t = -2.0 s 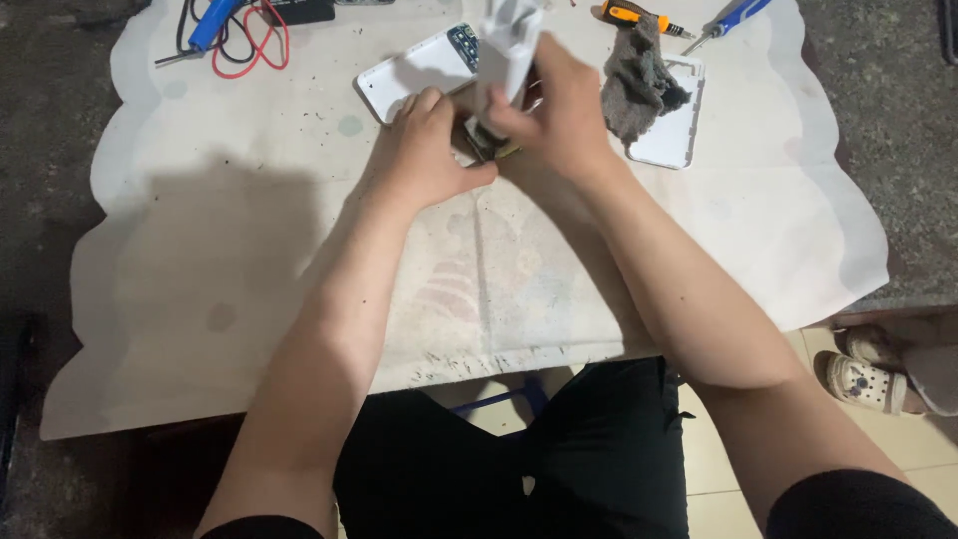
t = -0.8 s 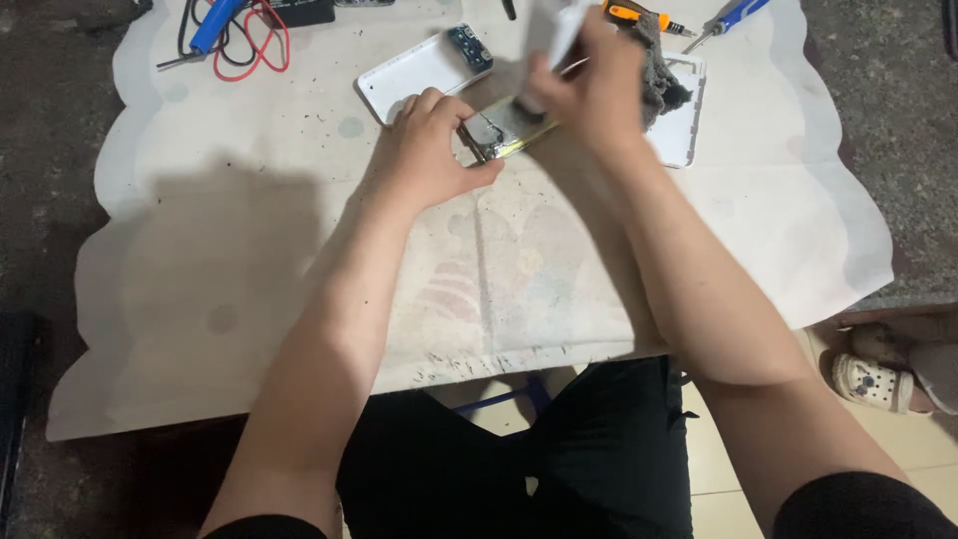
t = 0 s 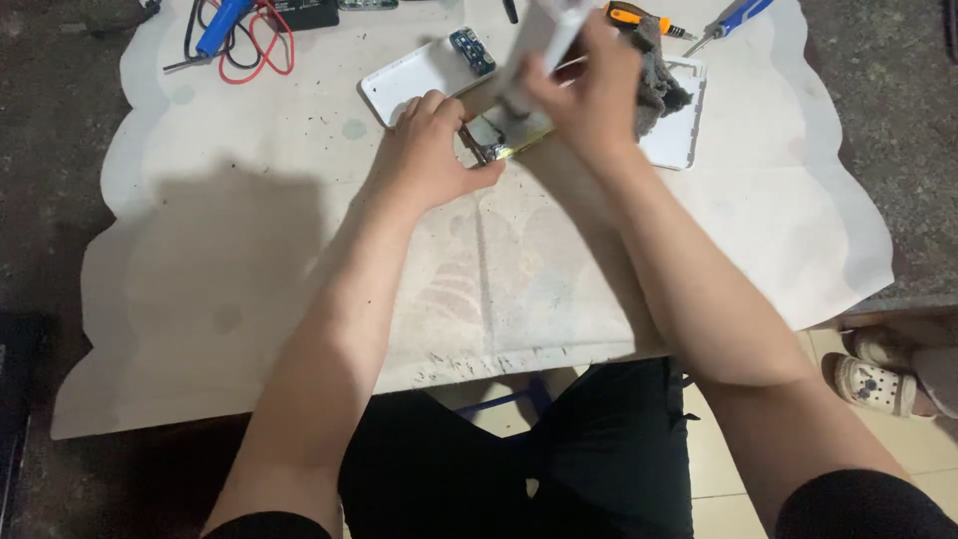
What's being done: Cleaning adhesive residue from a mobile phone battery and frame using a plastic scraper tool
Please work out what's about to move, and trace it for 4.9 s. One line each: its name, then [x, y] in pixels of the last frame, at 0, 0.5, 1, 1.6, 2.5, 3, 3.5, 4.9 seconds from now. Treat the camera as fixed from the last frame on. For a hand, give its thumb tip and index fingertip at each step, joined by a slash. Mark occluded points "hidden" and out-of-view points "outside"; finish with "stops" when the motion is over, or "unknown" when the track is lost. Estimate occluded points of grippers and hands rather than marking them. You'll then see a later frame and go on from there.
white cleaning brush tool: [539, 48] [566, 50] [585, 43] [583, 44] [522, 62] [505, 68] [501, 73] [584, 38]
silver battery with yellow edges: [509, 126] [512, 125] [515, 122] [515, 123] [499, 134] [488, 140] [484, 145] [511, 120]
left hand: [499, 166]/[464, 129] [500, 166]/[470, 122] [498, 165]/[470, 127] [499, 166]/[473, 124] [499, 167]/[463, 131] [493, 168]/[461, 125] [488, 171]/[470, 117] [492, 148]/[471, 108]
right hand: [528, 59]/[546, 33] [552, 68]/[569, 19] [572, 63]/[601, 24] [571, 63]/[594, 29] [512, 77]/[525, 30] [490, 81]/[508, 43] [485, 99]/[507, 62] [596, 21]/[623, 18]

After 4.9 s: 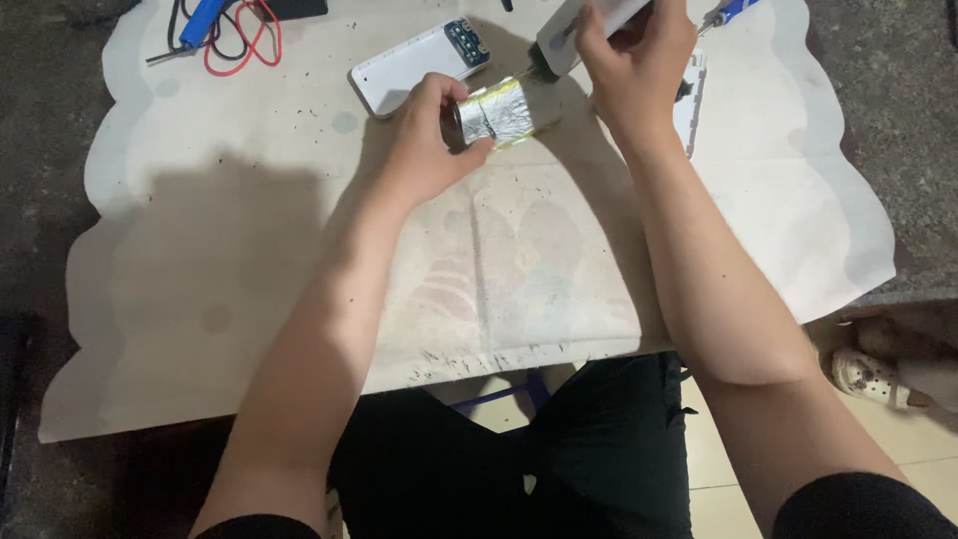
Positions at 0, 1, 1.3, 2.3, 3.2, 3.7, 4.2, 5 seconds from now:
white cleaning brush tool: [581, 27] [560, 29] [549, 36] [516, 49] [574, 28] [518, 59] [525, 56] [572, 38]
silver battery with yellow edges: [506, 112] [490, 97] [485, 101] [469, 113] [490, 83] [466, 109] [475, 115] [497, 98]
left hand: [487, 142]/[465, 100] [473, 123]/[469, 108] [472, 125]/[467, 109] [465, 126]/[458, 106] [463, 130]/[470, 85] [473, 132]/[462, 100] [484, 140]/[466, 106] [485, 144]/[474, 108]
right hand: [593, 8]/[621, 6] [558, 15]/[583, 0] [544, 34]/[565, 16] [510, 53]/[540, 29] outside/[624, 23] [514, 62]/[542, 40] [519, 62]/[537, 28] [573, 32]/[602, 30]

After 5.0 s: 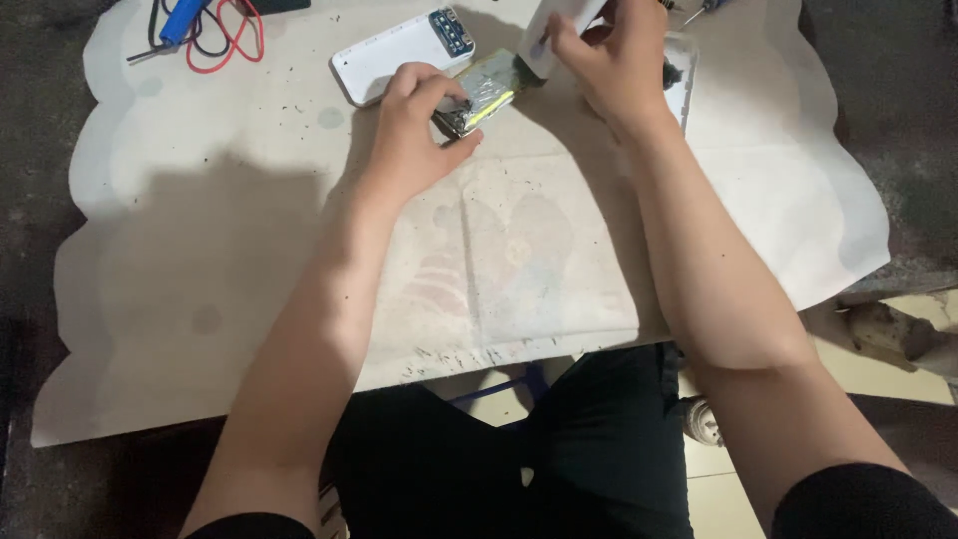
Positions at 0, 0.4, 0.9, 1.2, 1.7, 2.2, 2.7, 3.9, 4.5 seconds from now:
white cleaning brush tool: [558, 27] [544, 30] [468, 187] [495, 141] [548, 44] [539, 34] [544, 41] [477, 53] [469, 60]
silver battery with yellow edges: [484, 90] [482, 92] [483, 88] [536, 50] [562, 40] [624, 15] stops
white casing with circuit board: [403, 54] [403, 54] [407, 57] [407, 65] [484, 108] [495, 107] [496, 108] [476, 120] [465, 123]
gray rag: [671, 72] [671, 72] [671, 72] [671, 72] [685, 42] [669, 52] stops
left hand: [474, 137]/[461, 100] [473, 138]/[456, 105] [407, 101]/[345, 44] [406, 113]/[348, 50] [476, 164]/[448, 99] [479, 163]/[446, 109] [486, 160]/[446, 112] [474, 156]/[438, 114] [470, 159]/[428, 111]
right hand: [559, 20]/[589, 18] [535, 27]/[557, 18] [469, 191]/[466, 173] [493, 136]/[482, 117] [556, 11]/[585, 22] [524, 31]/[565, 42] [531, 26]/[564, 41] [461, 71]/[499, 61] [459, 86]/[476, 66]

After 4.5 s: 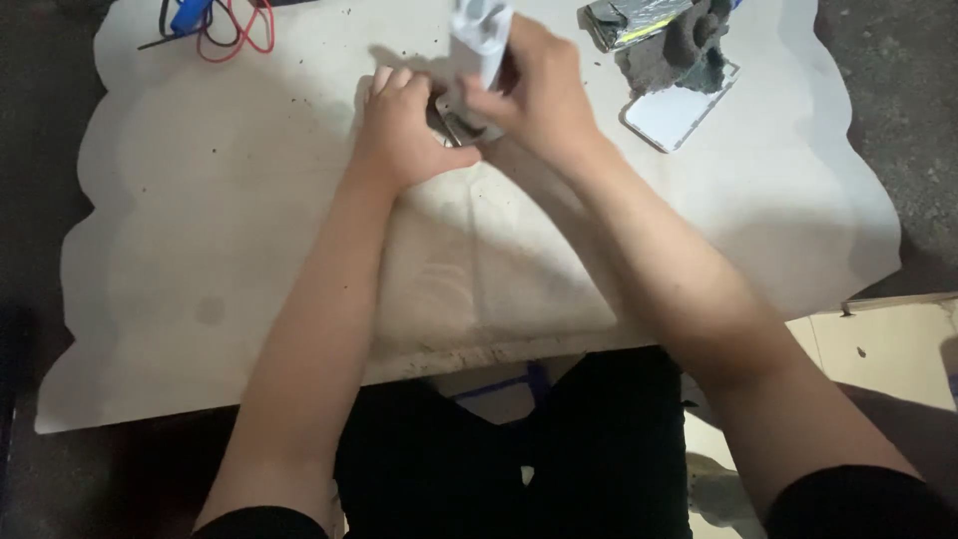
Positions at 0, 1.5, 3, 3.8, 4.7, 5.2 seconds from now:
white cleaning brush tool: [479, 57] [485, 52] [501, 44] [507, 41] [549, 26] [582, 4]
white casing with circuit board: [473, 120] [477, 116] [482, 107] [482, 104] [500, 92] [500, 92]
right hand: [468, 83]/[486, 63] [477, 75]/[492, 55] [484, 64]/[506, 38] [489, 59]/[512, 44] [542, 33]/[560, 28] outside

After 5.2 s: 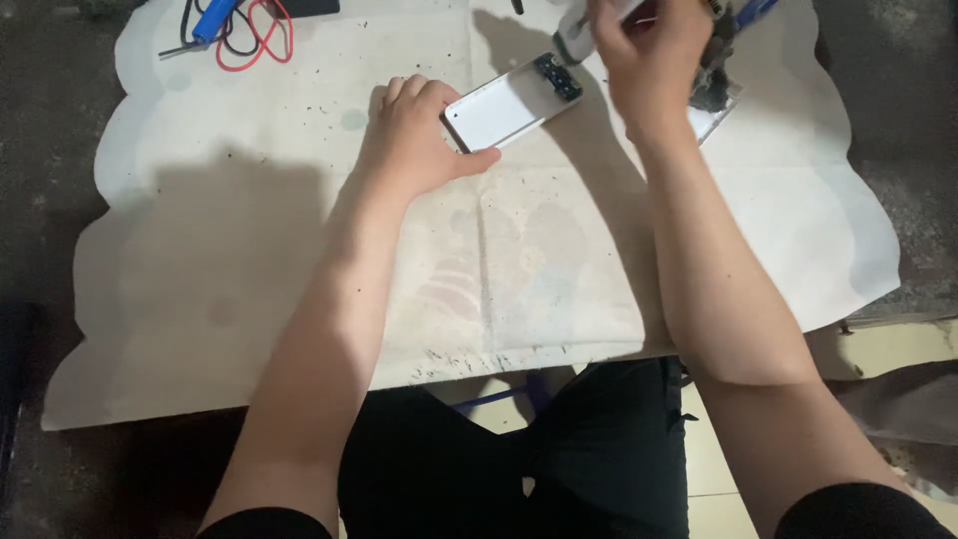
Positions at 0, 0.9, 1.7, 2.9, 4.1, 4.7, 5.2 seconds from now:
white cleaning brush tool: [596, 21] [574, 45] [637, 30] [668, 20] [547, 72] stops
white casing with circuit board: [512, 103] [510, 105] [484, 79] [475, 74] stops
plain white cover: [709, 112] [709, 112] [709, 112] [587, 115] [541, 137] stops
left hand: [494, 157]/[459, 110] [493, 157]/[460, 107] [476, 130]/[421, 77] [571, 164]/[507, 120] [540, 165]/[482, 127] stops
right hand: outside/[620, 8] [568, 36]/[593, 51] outside/[736, 8] outside/[730, 7] [531, 95]/[560, 59] [539, 79]/[565, 57] [540, 85]/[567, 66]

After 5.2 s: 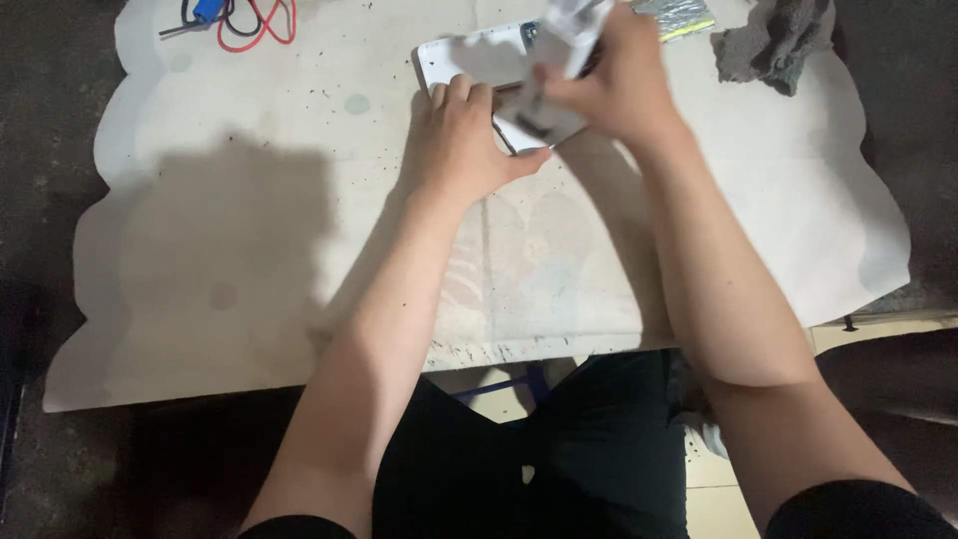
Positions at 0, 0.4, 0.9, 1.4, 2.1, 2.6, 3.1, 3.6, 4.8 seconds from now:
white cleaning brush tool: [560, 63] [546, 69] [556, 69] [583, 53] [541, 58] [537, 67] [533, 66] [559, 63] [541, 58]
right hand: [547, 73]/[575, 54] [525, 87]/[548, 55] [541, 86]/[567, 54] [572, 58]/[593, 50] [533, 66]/[555, 59] [537, 73]/[556, 54] [531, 67]/[558, 54] [555, 62]/[574, 37] [533, 55]/[555, 51]

